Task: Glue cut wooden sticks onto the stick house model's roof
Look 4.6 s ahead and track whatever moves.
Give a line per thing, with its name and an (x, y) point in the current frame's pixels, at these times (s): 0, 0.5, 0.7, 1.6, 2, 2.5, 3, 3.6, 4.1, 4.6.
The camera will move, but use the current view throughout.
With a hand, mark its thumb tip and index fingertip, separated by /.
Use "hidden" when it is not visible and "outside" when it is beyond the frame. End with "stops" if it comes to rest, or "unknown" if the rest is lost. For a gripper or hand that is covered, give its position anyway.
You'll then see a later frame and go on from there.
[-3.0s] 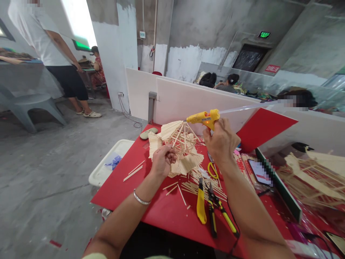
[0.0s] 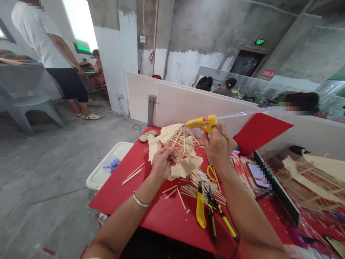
yellow hot glue gun: (205, 123) (208, 124) (210, 127) (209, 141) (205, 143) (200, 148) (201, 154) (186, 158) (253, 179) (241, 203)
left hand: (174, 147)/(174, 151) (172, 147)/(173, 152) (170, 151)/(172, 153) (161, 160)/(163, 158) (162, 158)/(164, 156) (162, 155)/(164, 154) (164, 155)/(166, 154) (157, 156)/(158, 155) (180, 174)/(182, 171) (213, 202)/(215, 197)
right hand: (207, 133)/(210, 128) (206, 132)/(213, 129) (203, 135)/(214, 133) (206, 148)/(209, 147) (201, 152)/(208, 148) (197, 156)/(205, 151) (199, 161)/(203, 158) (188, 164)/(191, 159) (247, 187)/(253, 189) (243, 209)/(245, 214)

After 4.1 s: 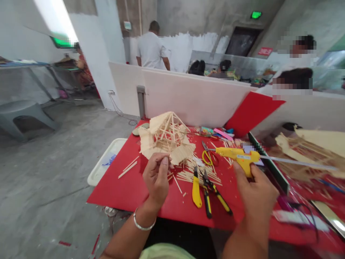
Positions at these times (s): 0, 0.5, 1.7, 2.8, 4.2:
yellow hot glue gun: (241, 157) (233, 181) (237, 184) stops
left hand: (165, 159)/(168, 157) (201, 182)/(203, 178) (139, 176)/(143, 173) unknown
right hand: (235, 165)/(242, 166) (236, 186)/(238, 191) (181, 203)/(172, 205) (168, 177)/(167, 171) (187, 178)/(186, 178)

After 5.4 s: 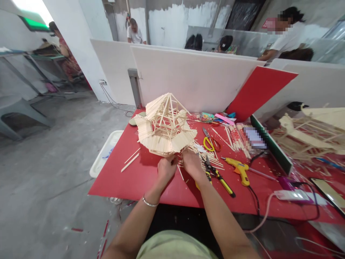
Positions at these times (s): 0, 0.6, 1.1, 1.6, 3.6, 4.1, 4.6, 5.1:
thin wooden stick: hidden hidden hidden hidden (234, 134) (208, 187) (202, 186) (165, 206)
left hand: (176, 159)/(177, 158) (189, 167)/(190, 168) (181, 163)/(182, 163) unknown
right hand: (186, 157)/(183, 156) (192, 163)/(190, 161) (186, 155)/(187, 158) (204, 156)/(202, 155) (238, 142)/(235, 143) (212, 198)/(204, 197) (214, 212)/(203, 208) (201, 176)/(198, 164)

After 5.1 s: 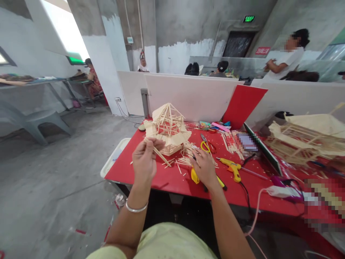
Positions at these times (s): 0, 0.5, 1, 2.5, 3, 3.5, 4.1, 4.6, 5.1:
yellow and black snips: (215, 178) (215, 178) (215, 178) (215, 178) (207, 165) (228, 153) (186, 120) (178, 118) (176, 118)
thin wooden stick: (161, 155) (181, 150) (185, 153) (187, 156) (186, 155) (175, 134) (160, 115) stops
left hand: (149, 139)/(153, 138) (184, 155)/(186, 156) (187, 164)/(185, 171) (186, 164)/(186, 169) (185, 164)/(185, 169) (173, 147)/(175, 149) (155, 124)/(156, 127) (155, 123)/(158, 125) (157, 124)/(160, 123)
right hand: (191, 158)/(190, 152) (184, 165)/(180, 170) (182, 173)/(181, 181) (204, 179)/(205, 172) (202, 179)/(215, 170) (234, 167)/(226, 161) (188, 146)/(186, 138) (182, 145)/(179, 139) (180, 144)/(177, 139)

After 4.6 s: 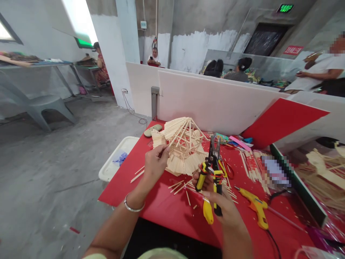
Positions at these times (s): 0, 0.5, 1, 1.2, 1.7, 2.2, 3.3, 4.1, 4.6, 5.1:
yellow and black snips: (212, 165) (208, 164) (199, 165) (196, 161) (193, 162) (194, 167) (188, 157) (187, 153) stops
thin wooden stick: (176, 135) (178, 134) (178, 134) (177, 134) (162, 131) (156, 157) (175, 136) (175, 136) (176, 137) (177, 139)
left hand: (169, 149)/(171, 149) (171, 149)/(174, 147) (171, 149)/(173, 144) (171, 150)/(173, 142) (163, 147)/(165, 144) (150, 151)/(156, 146) (169, 148)/(172, 143) (170, 147)/(172, 142) (171, 148)/(173, 143) (174, 149)/(176, 146)
right hand: (204, 190)/(200, 177) (202, 190)/(197, 177) (197, 191)/(190, 180) (195, 189)/(187, 179) (193, 192)/(184, 182) (194, 201)/(185, 186) (187, 178)/(179, 178) (185, 171)/(178, 173) stops

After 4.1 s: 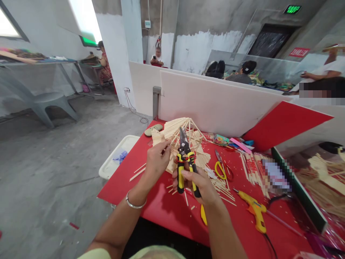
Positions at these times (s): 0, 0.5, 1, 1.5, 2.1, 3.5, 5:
yellow and black snips: (185, 153) (185, 153) (185, 153) (185, 153) (185, 153) (221, 219) (225, 232)
thin wooden stick: (175, 137) (176, 137) (176, 139) (177, 139) (176, 139) (234, 203) (225, 201)
left hand: (169, 147)/(172, 143) (170, 148)/(173, 143) (173, 149)/(176, 146) (173, 149)/(176, 148) (171, 149)/(174, 151) (220, 212)/(219, 221) (216, 215)/(213, 221)
right hand: (183, 171)/(176, 173) (181, 171)/(175, 173) (182, 171)/(175, 173) (181, 172)/(175, 172) (181, 177)/(175, 172) (233, 255)/(230, 217) outside/(227, 225)

